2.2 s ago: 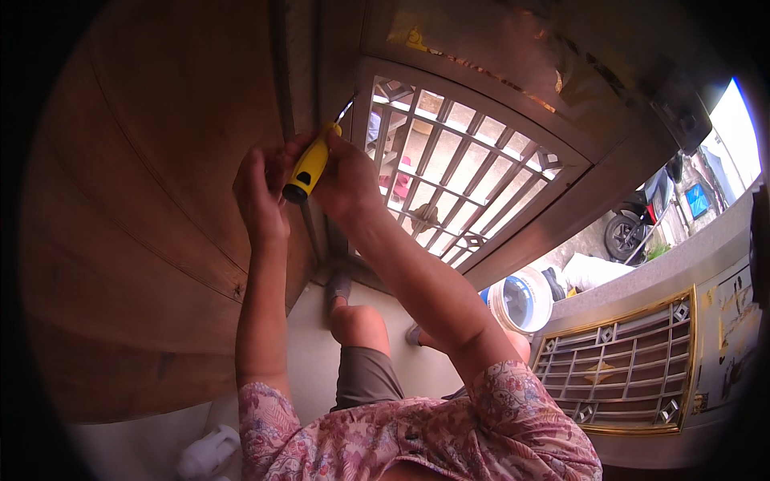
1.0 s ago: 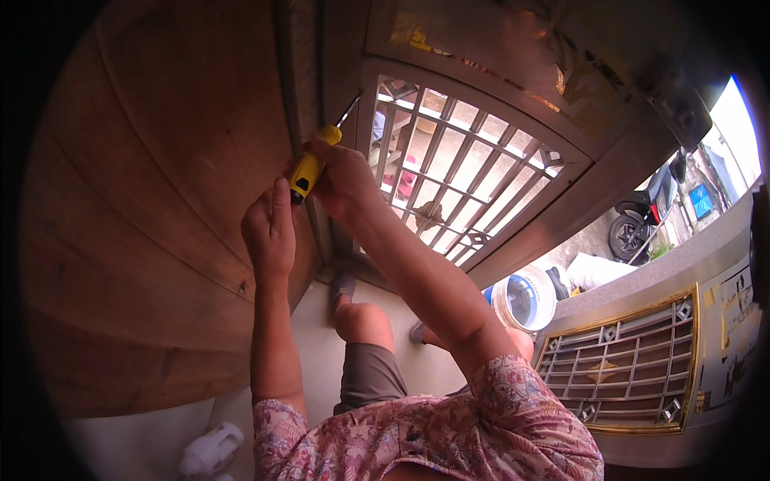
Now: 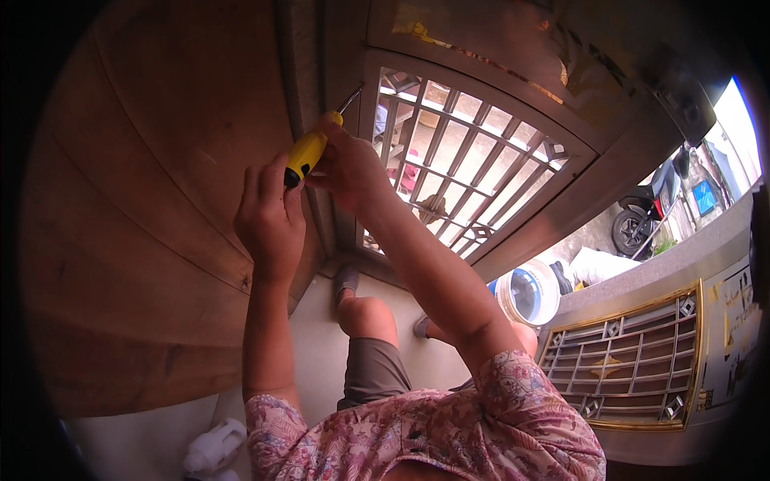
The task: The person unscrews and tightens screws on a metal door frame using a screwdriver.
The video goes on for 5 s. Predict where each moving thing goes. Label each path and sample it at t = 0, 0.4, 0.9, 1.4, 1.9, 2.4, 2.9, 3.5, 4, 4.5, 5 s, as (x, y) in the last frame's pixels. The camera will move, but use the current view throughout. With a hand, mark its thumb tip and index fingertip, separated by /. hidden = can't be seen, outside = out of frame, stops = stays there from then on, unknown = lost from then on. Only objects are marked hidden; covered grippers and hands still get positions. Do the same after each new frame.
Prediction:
yellow-handled screwdriver: (314, 144) (315, 153) (320, 155) (320, 152) (318, 153) (313, 150) (312, 146) (316, 148) (324, 156) (344, 168) (347, 170)
left hand: (302, 178)/(285, 159) (297, 180)/(291, 181) (314, 189)/(305, 183) (313, 187)/(294, 172) (315, 184)/(297, 179) (281, 167)/(295, 195) (283, 165)/(292, 191) (290, 161)/(298, 180) (305, 166)/(320, 185) (307, 154)/(323, 184) (365, 86)/(354, 99)
right hand: (324, 125)/(312, 137) (315, 138)/(309, 144) (317, 138)/(311, 141) (322, 134)/(315, 141) (326, 131)/(317, 141) (333, 132)/(321, 140) (331, 128)/(326, 140) (334, 122)/(332, 137) (338, 125)/(333, 138) (344, 132)/(343, 138) (331, 135)/(354, 142)

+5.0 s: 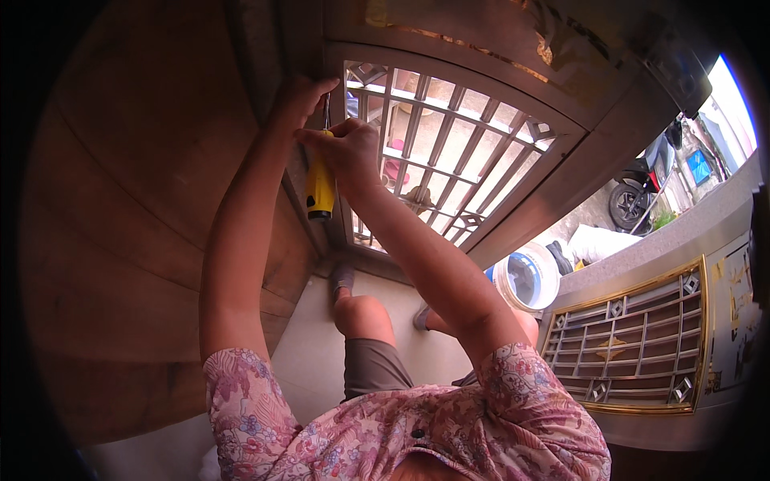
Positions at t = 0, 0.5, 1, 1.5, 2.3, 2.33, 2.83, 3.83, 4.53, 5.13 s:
yellow-handled screwdriver: (321, 172) (291, 158) (305, 167) (315, 166) (302, 175) (301, 173) (299, 148) (280, 128) (288, 121) (271, 129)
left hand: (334, 82)/(324, 97) (327, 76)/(326, 86) (325, 75)/(328, 85) (332, 74)/(335, 84) (325, 71)/(337, 82) (327, 68)/(339, 80) (331, 49)/(346, 59) (256, 106)/(278, 111) (297, 135)/(279, 120) (269, 144)/(256, 130)
right hand: (300, 137)/(327, 142) (303, 133)/(303, 134) (303, 136)/(312, 136) (311, 128)/(318, 138) (307, 133)/(313, 138) (307, 130)/(313, 135) (314, 101)/(314, 109) (306, 81)/(299, 92) (347, 69)/(348, 59) (371, 70)/(364, 60)

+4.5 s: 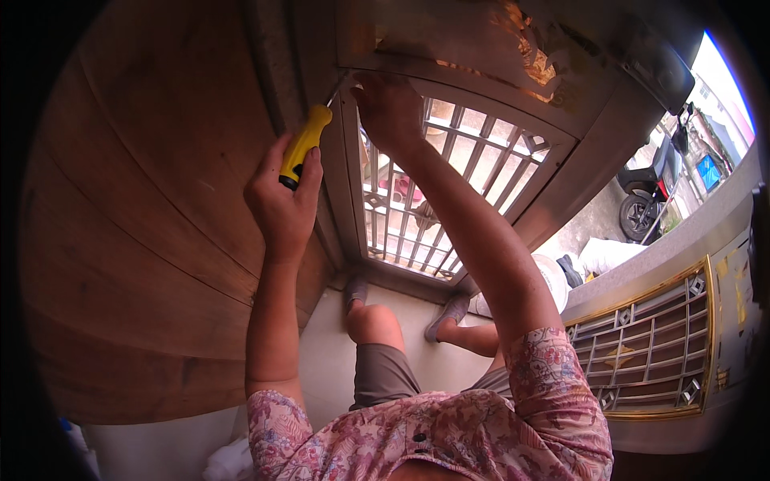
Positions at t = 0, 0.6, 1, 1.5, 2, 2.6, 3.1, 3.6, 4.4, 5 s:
yellow-handled screwdriver: (308, 138) (293, 144) (291, 132) (289, 127) (284, 125) (277, 128) (273, 135) (302, 128) (268, 116) (282, 115)
left hand: (316, 150)/(300, 137) (292, 158)/(279, 145) (289, 143)/(275, 129) (291, 145)/(275, 130) (286, 140)/(279, 124) (264, 146)/(263, 155) (269, 148)/(253, 136) (312, 150)/(291, 135) (247, 120)/(247, 140) (277, 136)/(270, 112)
right hand: (358, 92)/(359, 83) (380, 92)/(374, 83) (379, 92)/(373, 81) (376, 93)/(374, 86) (313, 109)/(309, 96) (309, 115)/(309, 98) (297, 121)/(296, 106) (312, 118)/(310, 93) (365, 108)/(360, 89) (371, 108)/(364, 88)

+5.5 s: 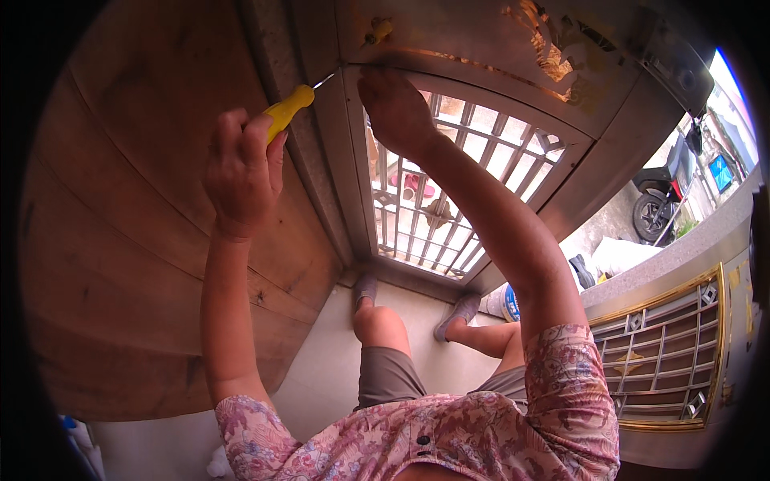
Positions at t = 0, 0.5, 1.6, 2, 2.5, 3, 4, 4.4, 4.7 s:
yellow-handled screwdriver: (286, 109) (291, 119) (276, 126) (277, 123) (279, 123) (293, 127) (292, 125) (289, 123) (298, 122)
left hand: (284, 132)/(269, 115) (294, 139)/(261, 121) (263, 151)/(250, 154) (273, 144)/(257, 127) (281, 141)/(265, 130) (294, 154)/(281, 118) (287, 156)/(266, 124) (284, 153)/(264, 133) (268, 163)/(272, 127)
right hand: (373, 103)/(363, 86) (328, 98)/(324, 86) (298, 124)/(298, 105) (299, 118)/(301, 97) (300, 115)/(304, 105) (311, 118)/(306, 93) (344, 145)/(351, 121) (367, 141)/(373, 125) (380, 133)/(388, 120)

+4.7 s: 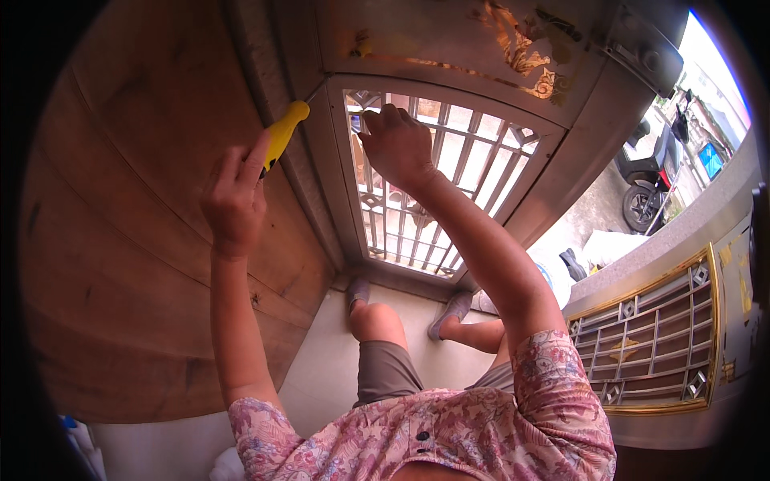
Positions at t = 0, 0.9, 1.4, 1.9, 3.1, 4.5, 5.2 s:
yellow-handled screwdriver: (284, 129) (289, 127) (291, 126) (291, 127) (274, 146) (283, 306) (298, 315)
left hand: (257, 167)/(260, 133) (284, 157)/(285, 135) (292, 145)/(278, 129) (286, 157)/(283, 139) (268, 172)/(262, 151) (265, 313)/(268, 312) (277, 321)/(280, 321)
right hand: (361, 136)/(368, 124) (340, 133)/(346, 116) (350, 133)/(356, 117) (351, 125)/(355, 103) (367, 113)/(366, 98) (462, 147)/(466, 138) (436, 109)/(431, 81)

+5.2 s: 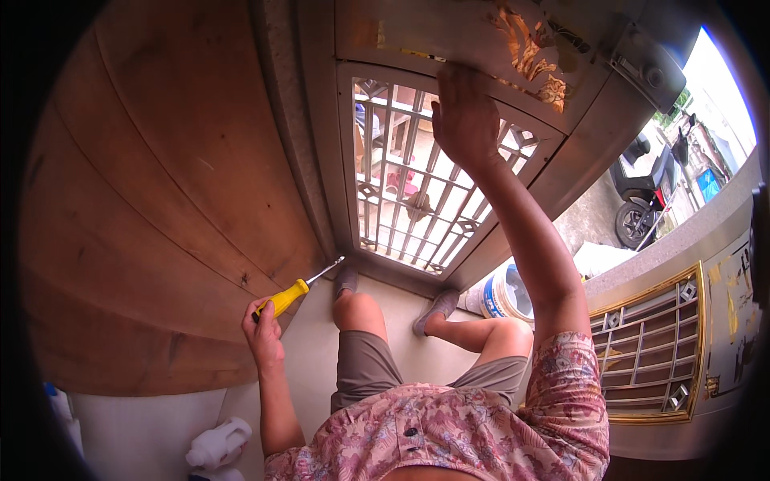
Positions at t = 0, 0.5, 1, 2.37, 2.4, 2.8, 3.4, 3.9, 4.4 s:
yellow-handled screwdriver: (288, 297) (318, 290) (425, 346) (419, 363) (418, 363) (432, 355) (435, 358) (430, 376) (426, 380)
left hand: (266, 302)/(269, 302) (293, 297)/(300, 307) (410, 353)/(416, 359) (410, 365)/(404, 339) (410, 365)/(404, 339) (411, 359)/(412, 343) (410, 355)/(412, 355) (372, 332)/(379, 333) (375, 335)/(382, 335)
right hand: (442, 106)/(440, 78) (383, 280)/(382, 270) (433, 333)/(421, 335) (414, 370)/(424, 361) (414, 369)/(424, 362) (420, 364)/(428, 356) (422, 357)/(426, 353) (429, 388)/(431, 382) (424, 391)/(427, 386)

